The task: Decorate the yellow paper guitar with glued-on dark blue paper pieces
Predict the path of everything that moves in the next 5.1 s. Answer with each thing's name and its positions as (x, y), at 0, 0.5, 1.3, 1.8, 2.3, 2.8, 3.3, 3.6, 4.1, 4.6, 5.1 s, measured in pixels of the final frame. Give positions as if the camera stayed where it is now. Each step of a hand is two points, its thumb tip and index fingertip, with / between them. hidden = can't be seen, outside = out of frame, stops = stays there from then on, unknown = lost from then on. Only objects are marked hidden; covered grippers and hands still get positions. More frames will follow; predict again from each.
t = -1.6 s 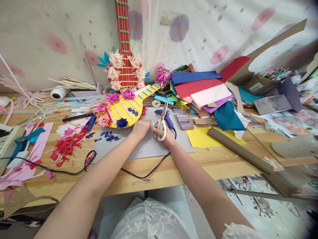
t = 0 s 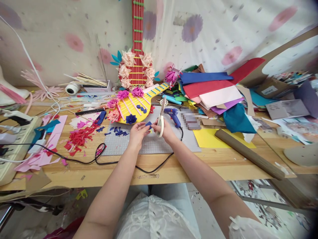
white-handled scissors: (162, 118) (160, 119) (155, 126) (164, 118) (161, 116) (160, 115) (159, 115) (159, 115) (147, 126) (144, 125) (144, 125)
small dark blue paper piece: (149, 124) (146, 124) (148, 128) (149, 126) (148, 125) (147, 125) (146, 125) (144, 125) (134, 116) stops
left hand: (150, 125)/(145, 124) (147, 125)/(141, 124) (148, 122)/(144, 123) (150, 125)/(143, 124) (146, 126)/(142, 124) (145, 127)/(141, 124) (144, 123)/(141, 124) (144, 125)/(138, 124) (133, 116)/(127, 115) stops
right hand: (150, 125)/(156, 123) (150, 126)/(156, 127) (155, 128)/(156, 127) (154, 126)/(157, 122) (150, 123)/(155, 124) (148, 123)/(154, 123) (147, 124)/(153, 124) (147, 122)/(153, 124) (144, 132)/(150, 136) (140, 130)/(146, 135) (141, 130)/(148, 134)

